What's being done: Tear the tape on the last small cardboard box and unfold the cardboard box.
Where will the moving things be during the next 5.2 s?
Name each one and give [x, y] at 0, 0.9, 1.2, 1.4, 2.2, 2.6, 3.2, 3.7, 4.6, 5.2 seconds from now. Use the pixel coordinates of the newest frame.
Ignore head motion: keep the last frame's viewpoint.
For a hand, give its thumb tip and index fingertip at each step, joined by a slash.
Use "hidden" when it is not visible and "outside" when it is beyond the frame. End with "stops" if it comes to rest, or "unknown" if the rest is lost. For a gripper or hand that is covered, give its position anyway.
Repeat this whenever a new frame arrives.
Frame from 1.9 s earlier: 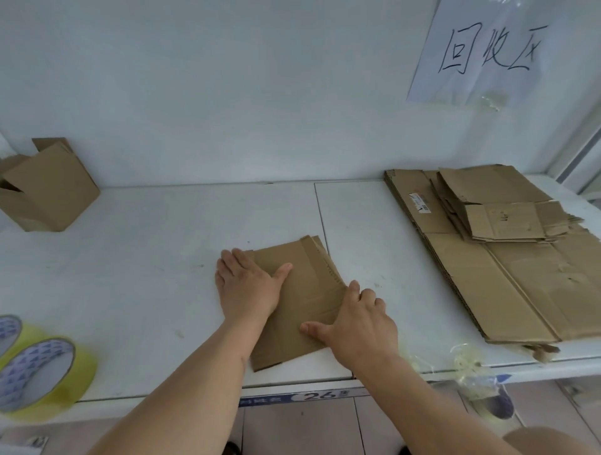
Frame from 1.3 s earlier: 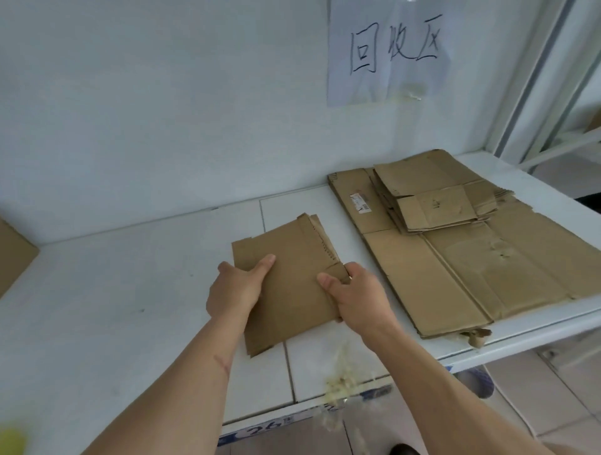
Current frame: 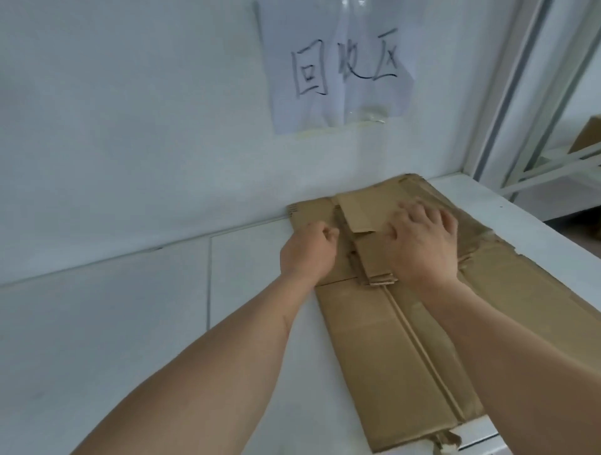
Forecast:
small brown cardboard box: outside outside outside outside [115, 302] [193, 332] [203, 332] [180, 352] [200, 354] [207, 354]
strip of clear tape: hidden hidden hidden hidden hidden hidden hidden [128, 383] [162, 342] [167, 336]
left hand: [327, 231]/[325, 240] outside outside outside outside/[34, 367] [100, 400]/[81, 352] [143, 359]/[150, 346] [121, 360]/[126, 330] [123, 389]/[125, 333] [140, 382]/[140, 326]
right hand: [385, 227]/[384, 226] outside outside outside [51, 376]/[95, 329] [167, 399]/[177, 349] [203, 388]/[208, 387] [143, 406]/[133, 425] [189, 328]/[162, 325] [173, 325]/[178, 329]

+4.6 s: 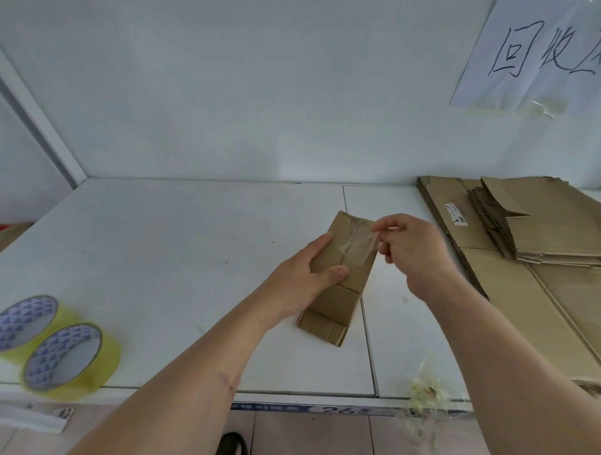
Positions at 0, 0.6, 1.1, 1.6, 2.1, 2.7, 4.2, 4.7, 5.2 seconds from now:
small brown cardboard box: [340, 274] [346, 275] [356, 275] [362, 278] [372, 281] [382, 282] [391, 301] [406, 312] [392, 300]
strip of clear tape: [361, 244] [362, 242] [379, 233] [383, 238] [414, 239] hidden [420, 406] [418, 403] [415, 393]
left hand: [350, 263]/[330, 229] [351, 265]/[336, 229] [353, 269]/[344, 230] [353, 273]/[350, 233] [358, 279]/[357, 237] [402, 277]/[364, 234] [417, 280]/[369, 257] [392, 249]/[375, 289] [375, 234]/[366, 256]
right hand: [385, 240]/[368, 230] [373, 233]/[369, 239] [400, 219]/[395, 220] [396, 229]/[390, 224] [425, 220]/[415, 215] [415, 230]/[423, 258] [404, 393]/[399, 358] [398, 420]/[401, 335] [409, 374]/[411, 336]

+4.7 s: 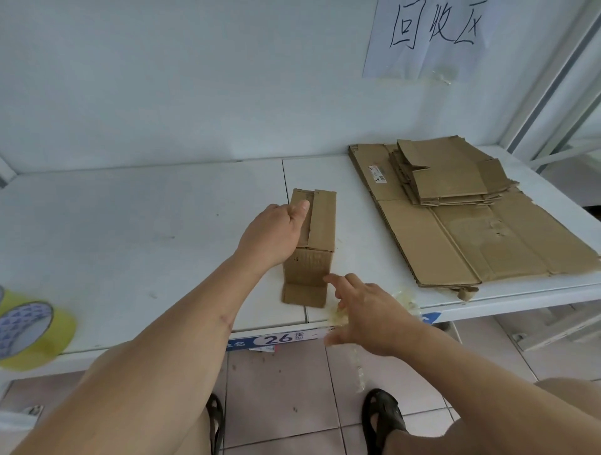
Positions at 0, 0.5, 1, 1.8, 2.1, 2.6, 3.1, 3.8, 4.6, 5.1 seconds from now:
small brown cardboard box: [311, 244] [309, 243] [310, 245] [309, 244] [306, 247] [296, 243] [297, 243] [268, 239] [233, 253] [233, 255]
left hand: [304, 200]/[293, 234] [293, 191]/[292, 213] [303, 178]/[307, 198] [305, 164]/[297, 186] [294, 195]/[282, 199] [285, 183]/[275, 198] [271, 178]/[267, 206] [266, 172]/[249, 202] [229, 196]/[231, 215] [217, 206]/[222, 222]
right hand: [321, 334]/[323, 272] [330, 300]/[333, 273] [320, 238]/[341, 211] [307, 225]/[330, 217] [303, 231]/[328, 219] [335, 214]/[329, 205] [308, 223]/[318, 215] [251, 232]/[288, 178] [250, 226]/[252, 237] [260, 207]/[252, 219]

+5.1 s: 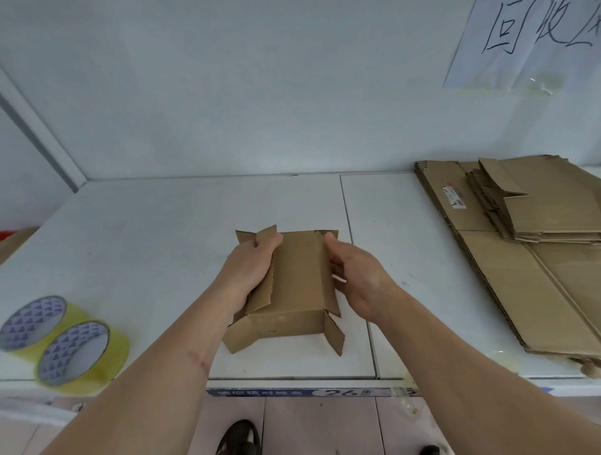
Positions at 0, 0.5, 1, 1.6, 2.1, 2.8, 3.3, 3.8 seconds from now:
small brown cardboard box: [293, 286] [294, 279] [291, 267] [290, 266] [294, 263] [300, 261] [315, 262] [432, 205]
left hand: [279, 231]/[281, 247] [274, 221]/[284, 243] [266, 204]/[279, 225] [264, 231]/[264, 213] [298, 239]/[254, 222] [297, 230]/[274, 213] [289, 221]/[262, 213] [399, 166]/[397, 168]
right hand: [327, 235]/[315, 246] [326, 241]/[324, 260] [319, 239]/[329, 244] [313, 269]/[330, 228] [294, 277]/[322, 246] [299, 278]/[347, 246] [330, 273]/[362, 264] [474, 208]/[489, 212]

